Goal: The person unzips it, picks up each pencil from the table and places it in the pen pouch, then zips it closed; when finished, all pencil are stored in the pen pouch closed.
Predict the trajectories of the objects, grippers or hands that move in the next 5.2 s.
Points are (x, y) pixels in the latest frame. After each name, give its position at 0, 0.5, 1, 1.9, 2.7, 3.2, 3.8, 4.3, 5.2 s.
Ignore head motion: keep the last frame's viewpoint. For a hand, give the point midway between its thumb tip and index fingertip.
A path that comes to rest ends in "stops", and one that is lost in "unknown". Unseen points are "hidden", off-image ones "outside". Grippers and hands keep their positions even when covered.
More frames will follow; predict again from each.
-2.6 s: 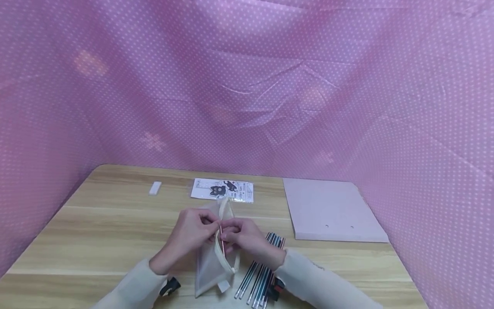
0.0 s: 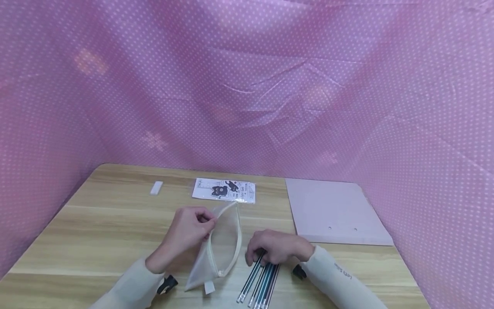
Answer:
black striped pencil: (253, 270) (254, 268) (252, 266) (252, 245) (243, 241) (232, 239) (223, 235) hidden hidden
right hand: (253, 262) (254, 262) (251, 262) (247, 244) (235, 234) (227, 229) (217, 233) (220, 229) (237, 224)

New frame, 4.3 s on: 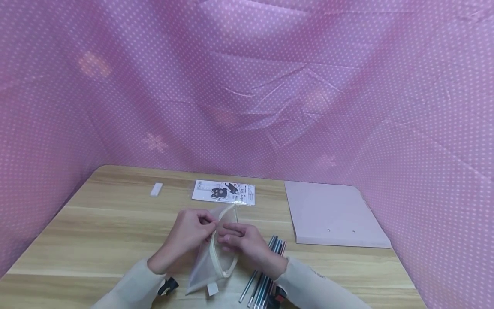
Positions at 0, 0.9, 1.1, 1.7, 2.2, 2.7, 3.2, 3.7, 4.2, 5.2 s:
translucent mesh pen pouch: (213, 252) (214, 251) (214, 251) (215, 251) (215, 252) (215, 252) (216, 252) (215, 251) (214, 251) (206, 242)
blue striped pencil: (252, 276) (252, 276) (252, 276) (252, 276) (259, 274) (260, 273) (260, 264) (252, 241) (246, 249) (222, 233)
right hand: (220, 230) (237, 225) (243, 226) (251, 264) (258, 267) (259, 267) (256, 263) (247, 242) (237, 244) (218, 220)

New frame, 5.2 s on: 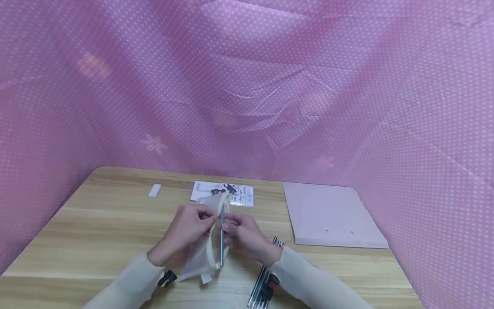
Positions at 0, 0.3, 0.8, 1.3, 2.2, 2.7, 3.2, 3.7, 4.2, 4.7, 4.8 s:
teal striped pencil: hidden hidden hidden hidden (262, 273) (262, 273) (263, 273) (263, 272) (263, 271) (260, 248) (256, 241)
right hand: (218, 221) (215, 222) (213, 224) (222, 220) (251, 227) (258, 263) (264, 265) (263, 266) (261, 265) (254, 246) (253, 241)

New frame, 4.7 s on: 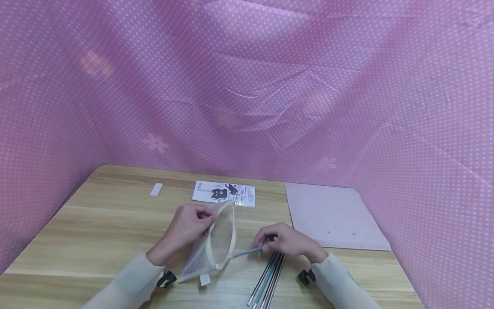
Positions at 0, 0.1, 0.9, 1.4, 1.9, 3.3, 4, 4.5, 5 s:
teal striped pencil: (261, 249) (257, 242) (234, 237) (225, 235) (221, 235) hidden hidden hidden hidden
dark striped pencil: (262, 276) (262, 276) (262, 276) (262, 276) (262, 276) (262, 276) (262, 276) (267, 276) (264, 256)
right hand: (255, 247) (254, 241) (228, 229) (220, 225) (216, 226) (249, 236) (263, 272) (266, 270) (256, 257)

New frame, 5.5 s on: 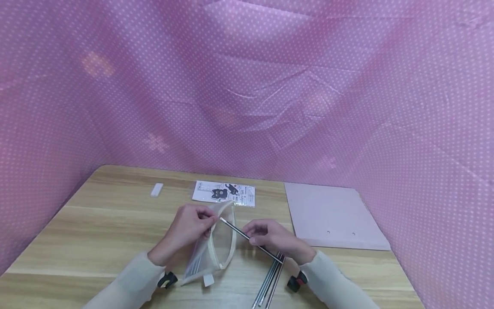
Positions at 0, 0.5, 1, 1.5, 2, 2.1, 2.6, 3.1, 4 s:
dark striped pencil: (252, 240) (236, 237) (226, 236) (221, 233) hidden hidden hidden hidden hidden
right hand: (242, 237) (228, 230) (221, 224) (221, 222) (216, 228) (216, 228) (227, 224) (252, 220) (263, 272)

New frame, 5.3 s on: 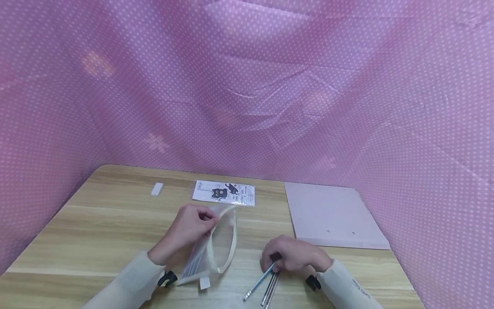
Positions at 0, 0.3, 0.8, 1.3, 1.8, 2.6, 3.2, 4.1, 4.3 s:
teal striped pencil: (269, 270) (259, 246) (248, 245) (236, 246) (226, 243) (217, 238) (216, 235) hidden hidden
right hand: (266, 268) (255, 248) (241, 243) (230, 240) (223, 234) (218, 229) (222, 228) (245, 219) (252, 221)

